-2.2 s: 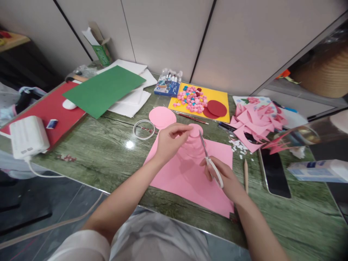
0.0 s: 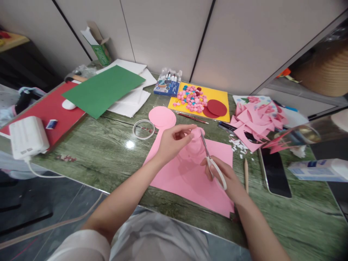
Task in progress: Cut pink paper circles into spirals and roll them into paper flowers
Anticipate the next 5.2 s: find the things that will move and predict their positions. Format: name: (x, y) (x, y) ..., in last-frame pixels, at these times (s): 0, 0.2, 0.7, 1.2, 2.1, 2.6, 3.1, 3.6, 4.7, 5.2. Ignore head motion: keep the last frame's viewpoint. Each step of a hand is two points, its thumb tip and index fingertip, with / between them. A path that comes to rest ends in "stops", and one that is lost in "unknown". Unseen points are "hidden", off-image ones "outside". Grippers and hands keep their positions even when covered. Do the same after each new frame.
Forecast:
white-handled scissors: (210, 159) (209, 160) (216, 164) (216, 160) (217, 163) (222, 168) (224, 175) (236, 156) (243, 143) (243, 143)
left hand: (193, 136)/(196, 127) (192, 135)/(196, 127) (191, 137)/(199, 131) (194, 136)/(196, 128) (195, 141)/(199, 134) (194, 145)/(201, 140) (193, 154)/(202, 152) (193, 140)/(194, 130) (191, 141)/(194, 129) (192, 134)/(191, 130)
right hand: (209, 164)/(203, 166) (208, 165)/(202, 167) (216, 170)/(212, 174) (215, 167)/(211, 170) (216, 170)/(212, 171) (223, 173)/(217, 176) (225, 179)/(220, 183) (233, 159)/(232, 165) (197, 139)/(197, 132) (207, 139)/(206, 139)

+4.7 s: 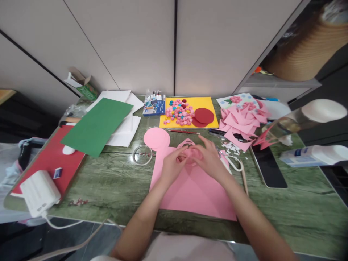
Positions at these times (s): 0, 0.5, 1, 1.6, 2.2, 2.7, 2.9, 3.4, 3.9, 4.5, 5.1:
pink paper spiral: (189, 153) (192, 155) (195, 155) (196, 156) (196, 160) (191, 158) (191, 158) (194, 157) (193, 159) (192, 163) (193, 162)
left hand: (187, 159)/(188, 147) (186, 155)/(185, 148) (191, 163)/(192, 158) (187, 161)/(192, 159) (191, 165)/(196, 163) (181, 156)/(184, 150) (181, 156)/(183, 150) (183, 156)/(185, 152) (184, 154)/(186, 152) (192, 164)/(192, 158) (189, 163)/(188, 155)
right hand: (192, 157)/(191, 149) (200, 155)/(200, 155) (200, 154)/(202, 149) (205, 157)/(203, 150) (200, 158)/(197, 160) (213, 149)/(208, 144) (202, 172)/(203, 153) (202, 160)/(200, 162) (198, 155)/(194, 153) (208, 153)/(204, 144) (200, 162)/(198, 156)

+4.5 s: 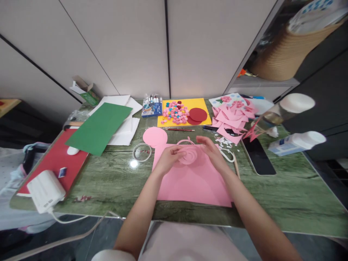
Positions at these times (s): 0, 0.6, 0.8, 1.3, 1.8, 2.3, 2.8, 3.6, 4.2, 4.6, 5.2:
pink paper spiral: (187, 154) (189, 154) (194, 159) (192, 162) (190, 164) (187, 162) (185, 169) (182, 167) (186, 165) stops
roll of white tape: (142, 152) (142, 152) (142, 152) (142, 152) (142, 152) (142, 152) (142, 152) (142, 152) (143, 151) (164, 164) (172, 167)
left hand: (187, 154)/(187, 151) (184, 154)/(184, 149) (178, 171)/(177, 164) (182, 158)/(181, 149) (181, 159)/(183, 158) (176, 156)/(178, 151) (185, 181)/(183, 164) (184, 189)/(182, 173) (148, 159)/(148, 159) (170, 176)/(170, 175) (179, 180)/(181, 175)
right hand: (201, 145)/(197, 138) (195, 154)/(193, 149) (201, 157)/(200, 155) (196, 160)/(195, 159) (196, 164)/(193, 166) (200, 159)/(197, 154) (190, 176)/(186, 161) (184, 173)/(180, 157) (192, 167)/(192, 150) (185, 173)/(178, 160) (189, 174)/(186, 173)

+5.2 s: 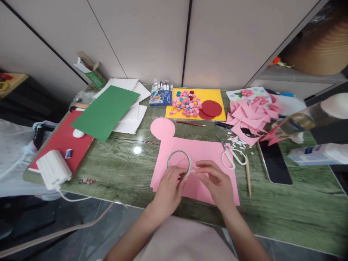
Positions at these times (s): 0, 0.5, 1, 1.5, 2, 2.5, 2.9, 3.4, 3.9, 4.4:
roll of white tape: (179, 164) (178, 165) (179, 165) (146, 150) (144, 150) stops
small piece of white tape: (193, 171) (203, 167) (211, 163) (219, 159) (202, 167) (186, 164) (193, 161) (202, 157) (194, 157) (194, 157)
left hand: (185, 179)/(188, 173) (186, 178)/(190, 174) (185, 180)/(189, 176) (155, 160)/(156, 156) (199, 176)/(200, 175) (185, 164)/(184, 169) (190, 168)/(189, 172) (183, 164)/(189, 159) (184, 169)/(191, 161) (185, 168)/(191, 161)
right hand: (198, 174)/(195, 173) (198, 172)/(191, 169) (196, 175)/(195, 176) (227, 168)/(221, 160) (206, 190)/(202, 168) (203, 187)/(201, 171) (194, 168)/(195, 169) (206, 162)/(203, 162) (198, 158)/(195, 157) (198, 158)/(195, 158)

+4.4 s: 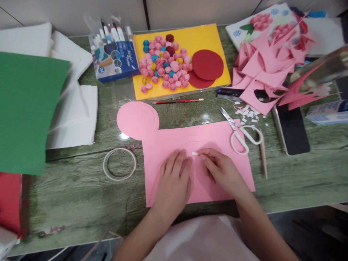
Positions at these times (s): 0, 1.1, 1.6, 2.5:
left hand: (187, 174)/(192, 160) (195, 173)/(196, 155) stops
right hand: (203, 156)/(196, 153) (211, 175)/(201, 161) (206, 167)/(199, 157) (206, 165)/(198, 156)

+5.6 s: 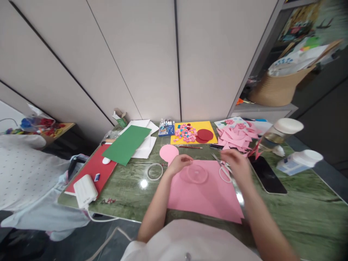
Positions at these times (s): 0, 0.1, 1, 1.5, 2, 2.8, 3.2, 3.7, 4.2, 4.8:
right hand: (214, 157)/(213, 152) (207, 160)/(206, 155) (200, 164)/(199, 163) (199, 164)/(199, 164) (201, 163)/(199, 162) stops

